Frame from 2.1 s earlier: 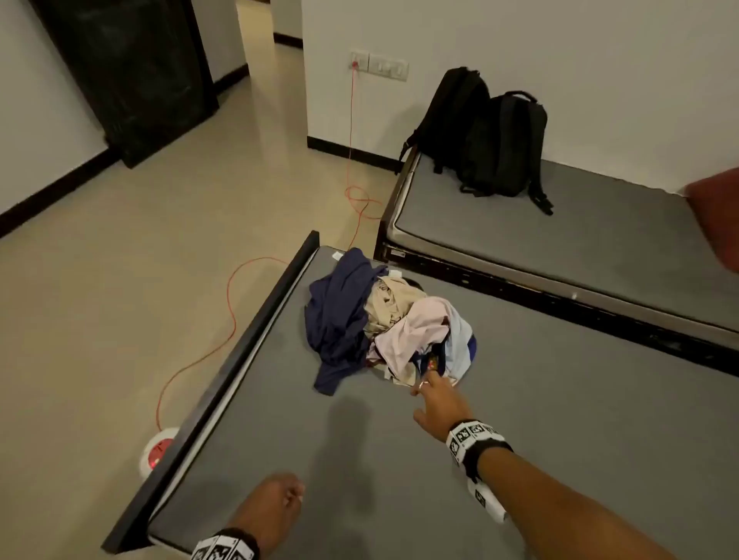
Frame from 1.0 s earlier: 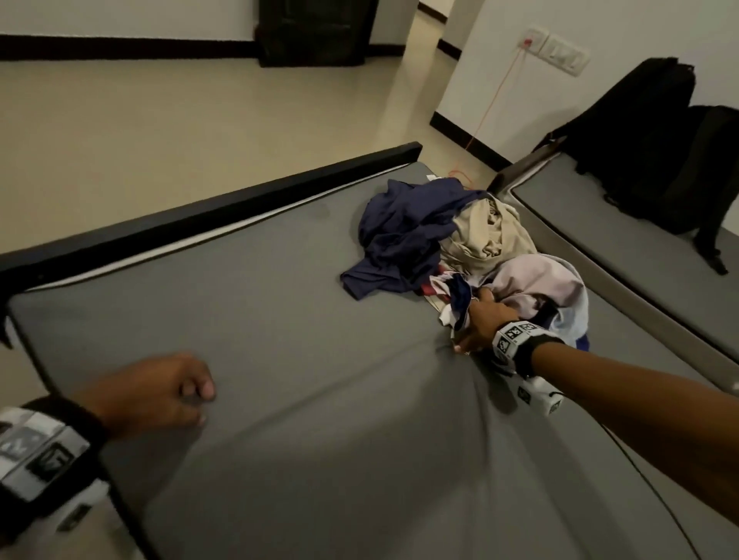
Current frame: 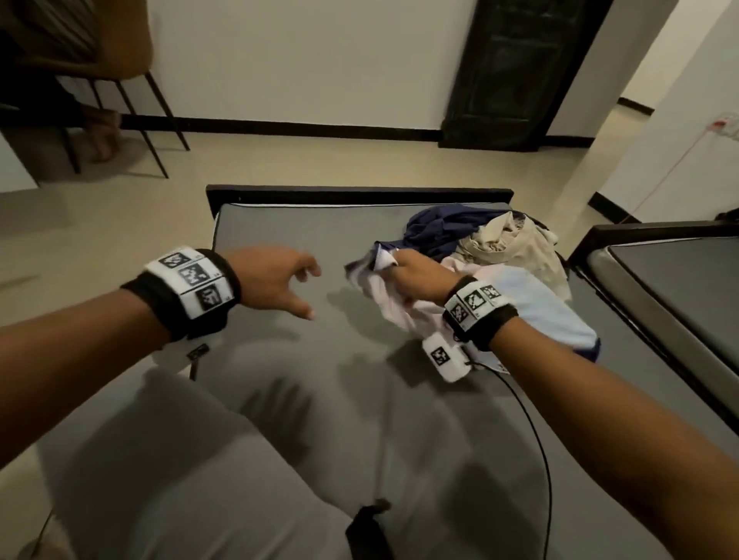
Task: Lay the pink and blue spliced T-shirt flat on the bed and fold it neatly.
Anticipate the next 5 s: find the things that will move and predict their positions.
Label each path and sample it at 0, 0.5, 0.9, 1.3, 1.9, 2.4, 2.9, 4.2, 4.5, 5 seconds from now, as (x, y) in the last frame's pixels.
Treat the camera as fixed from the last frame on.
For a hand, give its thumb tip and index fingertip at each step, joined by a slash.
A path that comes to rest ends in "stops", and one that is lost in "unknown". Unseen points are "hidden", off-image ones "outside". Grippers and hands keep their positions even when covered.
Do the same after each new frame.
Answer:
pink and blue T-shirt: (485, 303) (345, 324) (301, 310) (302, 323) (326, 298) (292, 293) (303, 287) (507, 167) (471, 165) (495, 187)
left hand: (318, 317)/(321, 274) (281, 219)/(294, 218) (225, 219)/(217, 223) (257, 209)/(267, 205) (256, 251)/(264, 251) (176, 265)/(179, 260) (225, 244)/(202, 206) outside outside outside
right hand: (382, 271)/(382, 285) (320, 327)/(323, 294) (337, 249)/(338, 230) (248, 242)/(239, 183) (341, 167)/(326, 168) (382, 187)/(370, 182) (386, 163)/(386, 196) outside outside outside

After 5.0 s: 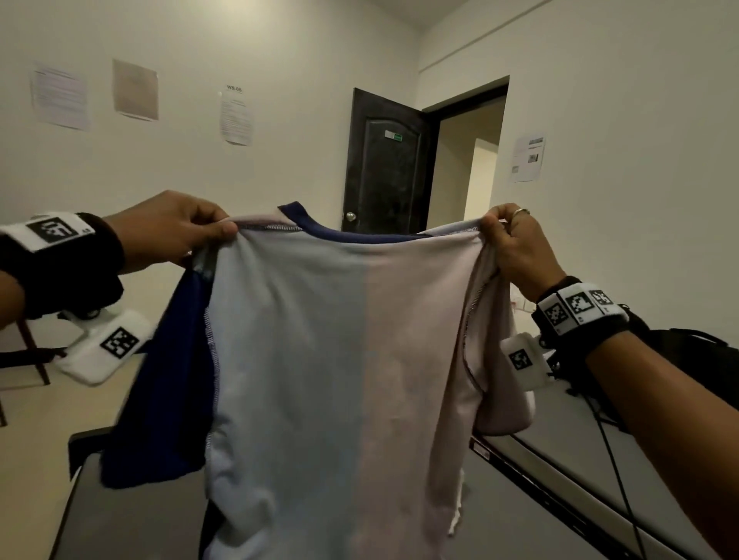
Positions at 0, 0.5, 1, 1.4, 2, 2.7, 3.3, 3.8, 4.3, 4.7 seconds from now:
pink and blue T-shirt: (358, 404) (360, 406) (354, 394) (313, 384) (350, 391) (388, 388) (350, 382) (300, 496) outside outside
left hand: (237, 228)/(227, 247) (260, 245)/(236, 225) (210, 224)/(230, 212) (219, 151)/(239, 161) (231, 169)/(226, 174) (247, 206)/(239, 194) (191, 155)/(202, 161) unknown
right hand: (483, 216)/(480, 224) (495, 200)/(503, 198) (483, 244)/(497, 240) (471, 268)/(478, 258) (509, 216)/(492, 207) (544, 193)/(527, 180) (514, 190)/(497, 181) unknown

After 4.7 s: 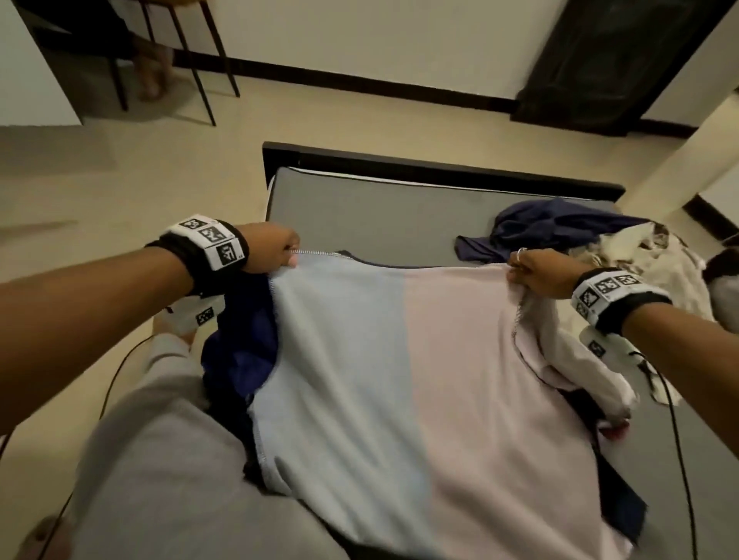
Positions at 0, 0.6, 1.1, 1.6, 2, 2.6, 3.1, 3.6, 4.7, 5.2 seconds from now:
pink and blue T-shirt: (416, 410) (400, 338) (396, 313) (400, 289) (398, 287) (407, 304) (409, 295) (410, 303) (409, 306) (412, 319)
left hand: (293, 260)/(282, 259) (298, 210)/(292, 206) (306, 190)/(289, 189) (295, 195)/(293, 192) (316, 169)/(308, 169) (341, 224)/(342, 208) (355, 354)/(342, 331) (381, 425)/(389, 377) (293, 342)/(305, 322) (265, 353)/(289, 354)
right hand: (511, 275)/(517, 281) (473, 228)/(484, 229) (457, 208)/(474, 223) (467, 180)/(470, 173) (473, 195)/(479, 198) (472, 208)/(477, 197) (476, 310)/(480, 315) (504, 437)/(489, 369) (569, 395)/(573, 381) (631, 394)/(617, 375)

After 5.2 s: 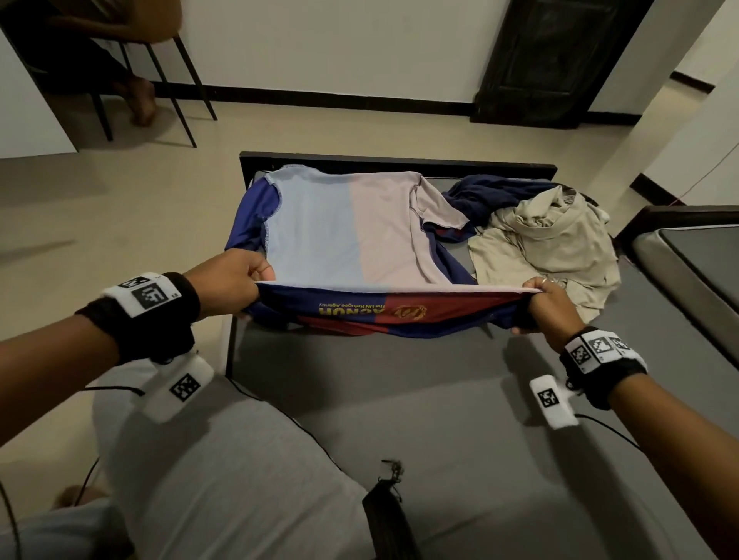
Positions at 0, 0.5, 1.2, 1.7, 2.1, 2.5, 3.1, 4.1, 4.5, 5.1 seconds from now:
pink and blue T-shirt: (358, 260) (359, 269) (362, 280) (363, 287) (365, 279) (364, 281) (371, 298) (369, 302) (368, 298) (352, 285)
left hand: (250, 293)/(268, 292) (206, 283)/(224, 289) (206, 333)/(210, 338) (231, 365)/(227, 359) (227, 340)/(246, 337) (192, 310)/(218, 306) (232, 395)/(270, 399) (238, 394)/(237, 394) (274, 411)/(225, 412) (240, 261)/(216, 276)
right hand: (537, 309)/(524, 295) (533, 331)/(528, 317) (547, 347)/(531, 343) (562, 325)/(549, 324) (583, 338)/(570, 323) (569, 355)/(551, 346) (558, 384)/(550, 384) (558, 380)/(535, 375) (547, 386)/(544, 385) (296, 313)/(313, 317)

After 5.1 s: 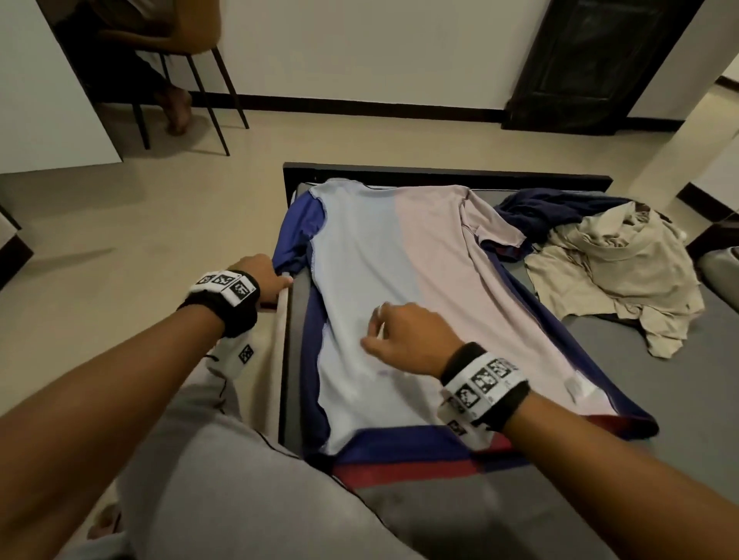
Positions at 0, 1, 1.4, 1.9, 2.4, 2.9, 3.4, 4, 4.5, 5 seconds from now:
pink and blue T-shirt: (421, 312) (389, 302) (412, 310) (398, 309) (393, 310) (401, 313) (400, 330) (396, 331) (404, 324) (409, 333)
left hand: (292, 279)/(267, 294) (217, 245)/(217, 239) (299, 267)/(284, 282) (307, 263)/(294, 286) (287, 267)/(285, 278) (292, 310)/(288, 296) (292, 330)/(288, 325) (296, 320)/(276, 329) (294, 341)/(285, 336) (340, 333)/(326, 324)
right hand: (361, 341)/(377, 345) (289, 429)/(282, 423) (295, 360)/(306, 363) (313, 325)/(323, 329) (295, 336)/(295, 334) (302, 411)/(293, 385) (317, 504)/(305, 480) (288, 497)/(285, 466) (264, 466)/(261, 450) (433, 366)/(429, 357)

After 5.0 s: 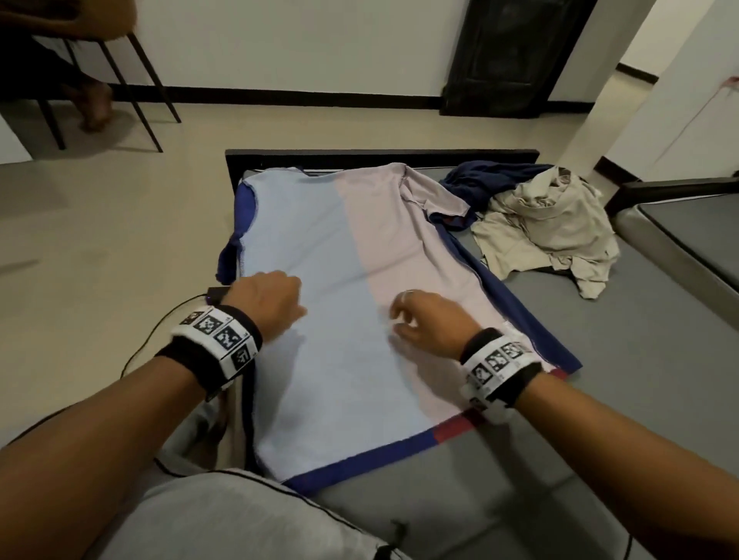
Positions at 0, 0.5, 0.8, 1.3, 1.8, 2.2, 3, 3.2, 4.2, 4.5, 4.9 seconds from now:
pink and blue T-shirt: (372, 300) (378, 295) (380, 297) (385, 295) (390, 295) (391, 299) (396, 292) (402, 289) (399, 312) (397, 310) (382, 296)
left hand: (304, 307)/(289, 301) (513, 403)/(490, 371) (515, 409)/(491, 377) (490, 356)/(497, 345) (473, 365)/(479, 355) (452, 388)/(450, 382) (334, 347)/(327, 332) (292, 335)/(284, 326) (284, 496)/(272, 456) (366, 389)/(323, 383) (361, 321)/(356, 286)
right hand: (397, 328)/(393, 320) (533, 353)/(537, 349) (561, 382)/(539, 352) (580, 332)/(566, 326) (601, 331)/(591, 331) (585, 365)/(586, 362) (586, 356)/(589, 355) (588, 354)/(585, 346) (574, 378)/(577, 382) (528, 285)/(533, 294) (457, 208)/(460, 213)

